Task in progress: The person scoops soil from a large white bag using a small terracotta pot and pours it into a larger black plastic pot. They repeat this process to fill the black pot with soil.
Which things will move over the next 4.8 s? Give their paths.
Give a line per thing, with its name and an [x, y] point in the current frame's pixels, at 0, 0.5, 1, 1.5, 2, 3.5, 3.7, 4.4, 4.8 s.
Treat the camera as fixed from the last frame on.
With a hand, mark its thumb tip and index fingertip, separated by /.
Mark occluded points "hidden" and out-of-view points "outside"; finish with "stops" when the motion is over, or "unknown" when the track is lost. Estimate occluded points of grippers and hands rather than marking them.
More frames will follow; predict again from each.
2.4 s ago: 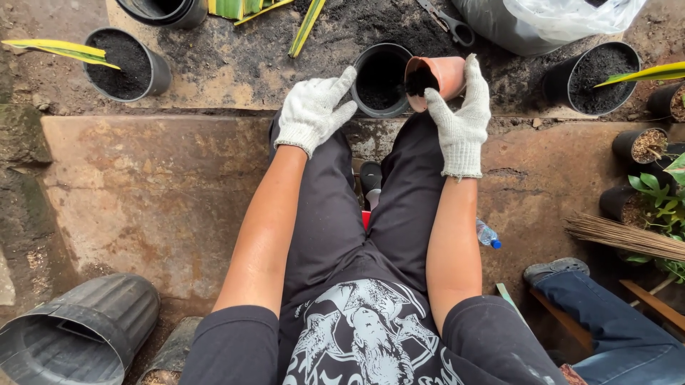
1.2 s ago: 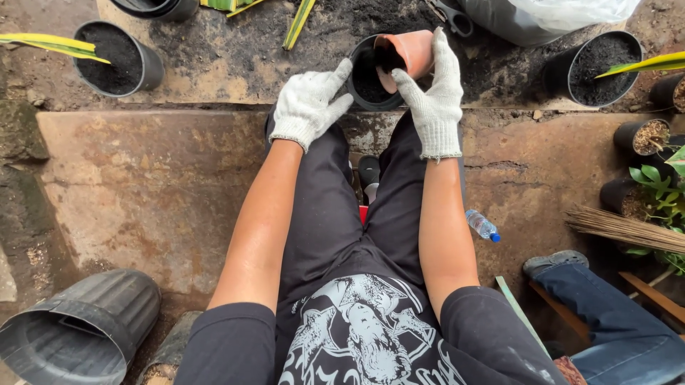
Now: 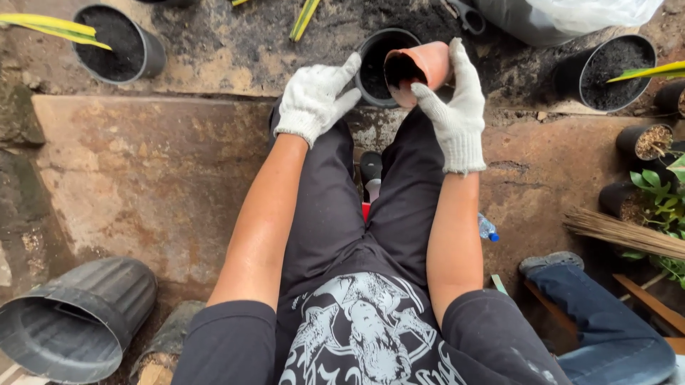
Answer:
small terracotta pot: [418, 71] [422, 72] [434, 76] [435, 67] [427, 78] [386, 68] [391, 62] [419, 59] [425, 68]
left hand: [352, 96]/[355, 61] [353, 97]/[355, 60] [350, 97]/[352, 62] [353, 103]/[351, 68] [353, 101]/[356, 64] [359, 119]/[359, 99] [356, 119]/[360, 94] [347, 113]/[354, 86] [353, 116]/[356, 82]
right hand: [413, 91]/[456, 47] [415, 93]/[456, 49] [428, 97]/[468, 53] [427, 80]/[480, 41] [421, 88]/[470, 55] [379, 89]/[415, 45] [384, 87]/[419, 38] [412, 82]/[451, 33] [427, 70]/[474, 39]

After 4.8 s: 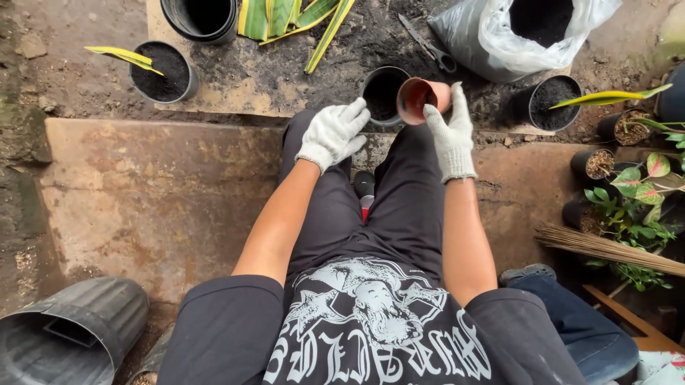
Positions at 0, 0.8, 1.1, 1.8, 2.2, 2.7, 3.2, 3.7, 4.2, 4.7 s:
small terracotta pot: [423, 99] [358, 150] [356, 153] [373, 148] [415, 135] [421, 130] [414, 101] [387, 99] [384, 89] [398, 88]
left hand: [363, 138]/[367, 110] [361, 165]/[360, 119] [355, 166]/[355, 122] [366, 165]/[371, 126] [367, 173]/[368, 131] [367, 169]/[364, 132] [365, 165]/[365, 131] [367, 163]/[367, 132] stops
right hand: [426, 101]/[461, 78] [375, 145]/[382, 124] [342, 177]/[367, 119] [363, 167]/[385, 117] [403, 144]/[446, 109] [407, 138]/[456, 104] [406, 118]/[439, 70] [399, 118]/[390, 70] [383, 113]/[394, 65] [389, 110]/[411, 66]

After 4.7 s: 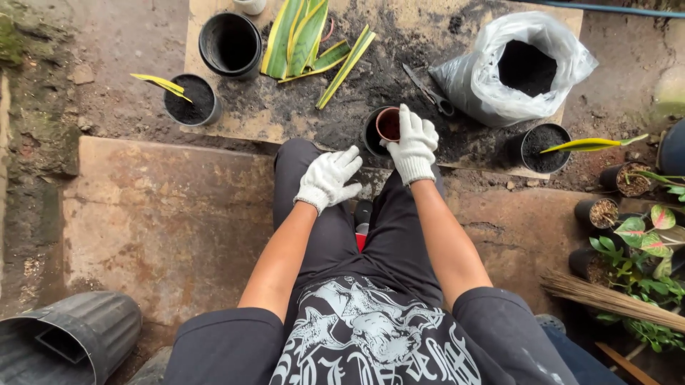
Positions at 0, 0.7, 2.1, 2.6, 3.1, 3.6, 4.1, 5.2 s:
left hand: [360, 187]/[357, 159] [360, 187]/[357, 158] [360, 190]/[355, 164] [359, 191]/[352, 168] [360, 190]/[354, 166] [361, 188]/[353, 167] stops

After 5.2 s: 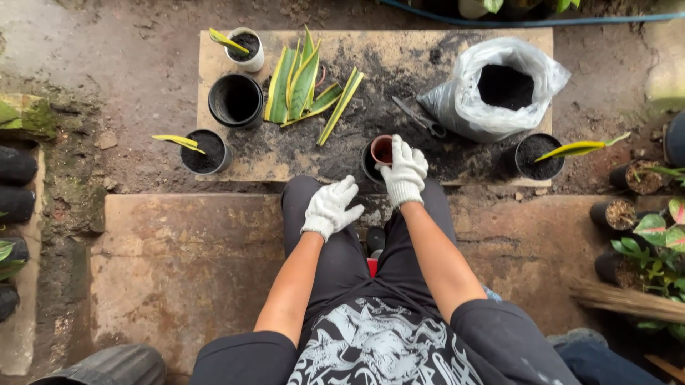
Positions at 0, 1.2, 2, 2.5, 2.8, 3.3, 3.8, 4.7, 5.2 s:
small terracotta pot: [384, 150] [382, 154] [382, 152] [380, 154] [380, 158] [378, 174] [386, 179] [428, 159] [503, 90]
left hand: [361, 210]/[350, 193] [363, 209]/[353, 191] [363, 211]/[354, 192] [363, 210]/[354, 191] [362, 211]/[355, 192] [381, 171]/[372, 159] [374, 176]/[376, 161] [402, 167]/[394, 157] [428, 167]/[428, 137]
right hand: [380, 165]/[396, 135] [376, 171]/[392, 140] [374, 166]/[394, 136] [372, 169]/[391, 138] [371, 175]/[392, 141] [372, 191]/[390, 154] [385, 182]/[412, 153] [425, 164]/[455, 142] [503, 108]/[519, 69]

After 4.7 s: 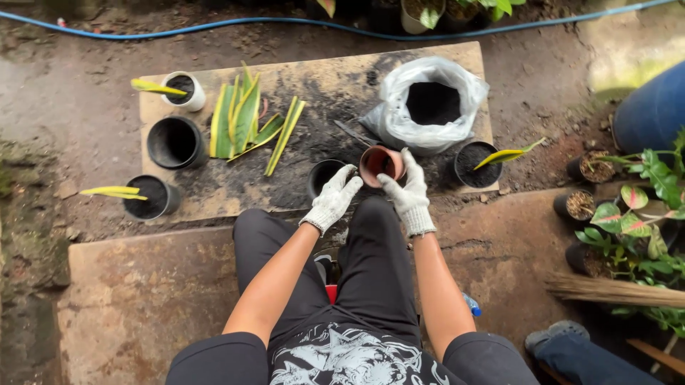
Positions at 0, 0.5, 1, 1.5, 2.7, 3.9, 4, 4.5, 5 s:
small terracotta pot: [382, 167] [443, 93] [423, 115] [425, 113] [450, 116] [368, 176] [365, 176] [352, 174] [350, 169]
left hand: [358, 178]/[352, 168] [382, 175]/[378, 146] [367, 197]/[351, 157] [362, 198]/[350, 162] [330, 205]/[318, 171] [305, 220]/[300, 210] [305, 222]/[301, 209] [298, 227]/[296, 201] [306, 219]/[297, 194]
right hand: [379, 172]/[406, 148] [447, 110]/[452, 73] [413, 117]/[430, 103] [415, 114]/[434, 99] [459, 122]/[464, 103] [374, 189]/[394, 168] [372, 187]/[390, 166] [357, 181]/[374, 157] [352, 179]/[376, 156]

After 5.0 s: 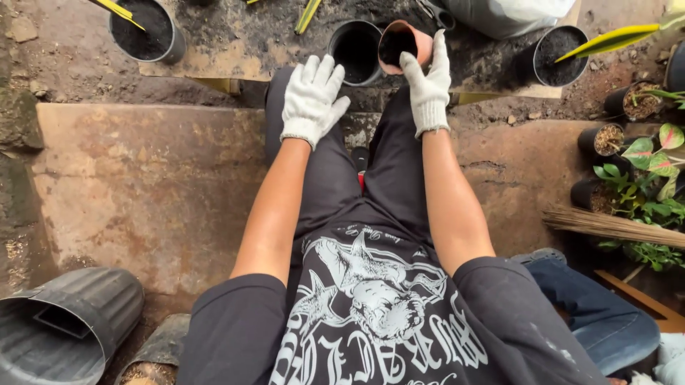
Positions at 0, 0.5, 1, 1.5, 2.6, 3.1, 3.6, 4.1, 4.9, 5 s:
small terracotta pot: [405, 47] [411, 41] [410, 47] [410, 48] [401, 53] [405, 47] [395, 48] [393, 57] [384, 49] [385, 44]
left hand: [343, 102]/[337, 67] [342, 97]/[343, 73] stops
right hand: [406, 60]/[440, 34] [406, 53]/[445, 21] [407, 63]/[444, 25] [406, 63]/[444, 26] [396, 69]/[433, 27] [401, 62]/[439, 22] [390, 68]/[423, 26] [392, 75]/[422, 33] [380, 67]/[410, 24] [379, 65]/[412, 21]

